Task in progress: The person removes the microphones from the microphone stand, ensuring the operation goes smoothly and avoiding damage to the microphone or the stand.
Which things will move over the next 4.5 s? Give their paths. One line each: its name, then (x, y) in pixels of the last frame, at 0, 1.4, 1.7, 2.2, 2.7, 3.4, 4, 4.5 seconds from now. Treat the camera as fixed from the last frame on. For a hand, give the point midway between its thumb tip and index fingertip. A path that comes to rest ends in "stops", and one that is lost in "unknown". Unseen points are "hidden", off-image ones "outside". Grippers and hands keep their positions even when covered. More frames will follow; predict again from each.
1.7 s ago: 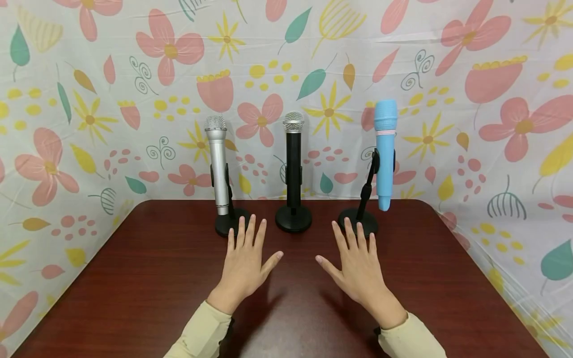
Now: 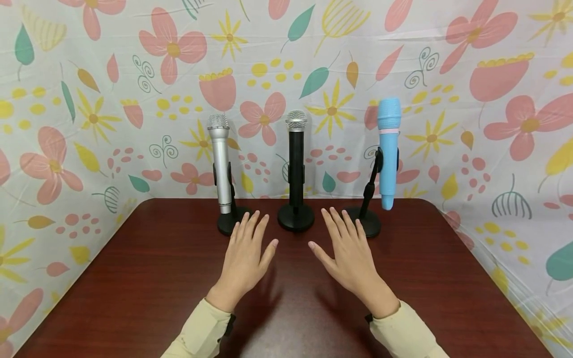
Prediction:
left hand: (281, 229) (268, 222) (261, 222) (247, 222) (238, 221) (231, 222) (227, 222) (222, 223)
right hand: (326, 228) (298, 215) (289, 211) (275, 205) (269, 202) (259, 196) (253, 194) (245, 199)

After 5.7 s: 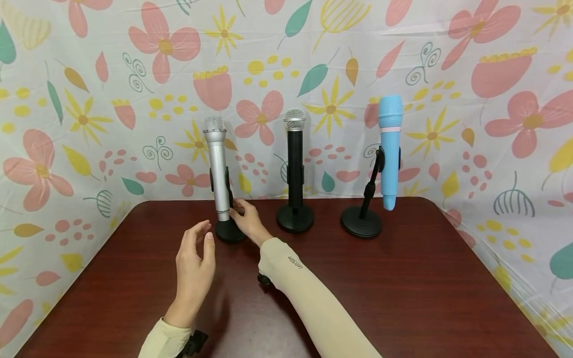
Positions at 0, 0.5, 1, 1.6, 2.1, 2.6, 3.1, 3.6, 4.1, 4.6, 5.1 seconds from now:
silver microphone: (218, 168) (220, 171) (226, 171) (230, 171) (234, 173) (243, 174) (246, 178) (247, 184) (243, 187) (241, 184) (241, 179)
black microphone stand: (230, 221) (233, 224) (235, 227) (239, 230) (244, 237) (249, 244) (249, 255) (254, 257) (255, 259) (254, 257) (256, 254)
left hand: (219, 228) (219, 228) (217, 228) (216, 226) (217, 223) (220, 207) (232, 171) (258, 160) (261, 161) (257, 158) (255, 152)
right hand: (239, 203) (239, 207) (245, 207) (250, 208) (254, 212) (258, 218) (262, 223) stops

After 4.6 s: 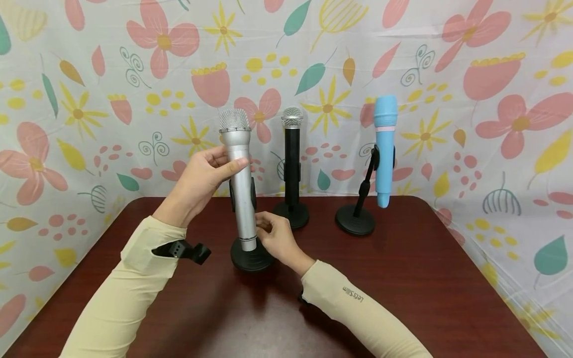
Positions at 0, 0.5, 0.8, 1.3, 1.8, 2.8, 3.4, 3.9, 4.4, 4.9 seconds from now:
silver microphone: (242, 179) (241, 174) (240, 170) (239, 163) (227, 175) (206, 195) (212, 232) (212, 264) (211, 279) (211, 291)
black microphone stand: (253, 251) (255, 247) (254, 246) (258, 241) (259, 232) (258, 221) stops
left hand: (256, 154) (254, 149) (254, 147) (252, 140) unknown
right hand: (261, 223) (262, 221) (263, 220) (265, 216) (265, 219) (264, 213) (264, 210) stops

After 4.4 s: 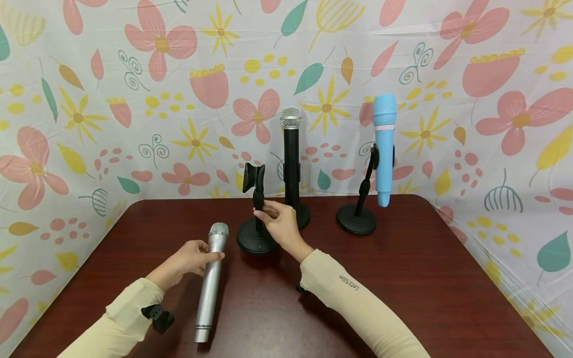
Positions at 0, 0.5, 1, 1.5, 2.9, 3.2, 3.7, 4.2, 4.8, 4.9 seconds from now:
silver microphone: (211, 280) (212, 292) stops
black microphone stand: (259, 218) (259, 218) (259, 217) (258, 219) (256, 218) (254, 215) (249, 210) (239, 209) (231, 211) (231, 211)
left hand: (227, 256) (227, 268) (227, 274) (227, 275) (227, 273) (224, 269) (219, 261) (217, 259) stops
right hand: (265, 207) (265, 207) (264, 208) (264, 209) (261, 208) (259, 204) (254, 200) (245, 199) (237, 203) (236, 203)

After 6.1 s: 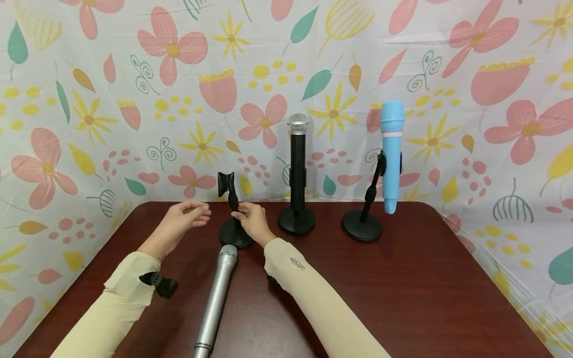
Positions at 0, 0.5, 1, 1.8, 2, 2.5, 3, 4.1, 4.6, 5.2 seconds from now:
left hand: (217, 206) (231, 174) (239, 175) (238, 177) (238, 179) (239, 180) (242, 187) (240, 189) (240, 188) (231, 183)
right hand: (242, 208) (242, 209) (242, 209) (242, 209) (242, 209) (242, 209) (243, 208) (247, 217) (254, 218) (266, 224)

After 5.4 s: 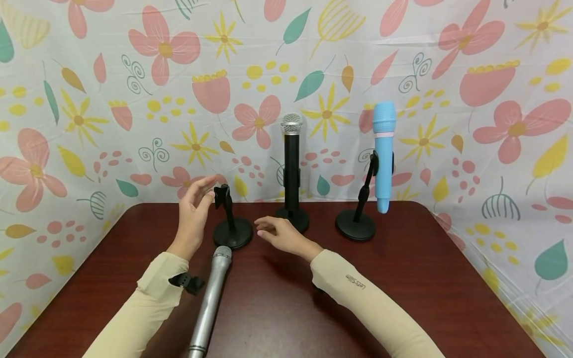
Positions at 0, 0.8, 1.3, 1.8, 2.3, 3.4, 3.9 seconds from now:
black microphone stand: (292, 217) (292, 217) (292, 217) (292, 217) (289, 218) (284, 225) (283, 230)
left hand: (223, 184) (248, 211) (253, 224) stops
right hand: (265, 228) (303, 220) (309, 198) (301, 198) (303, 198) (294, 204) (293, 206)

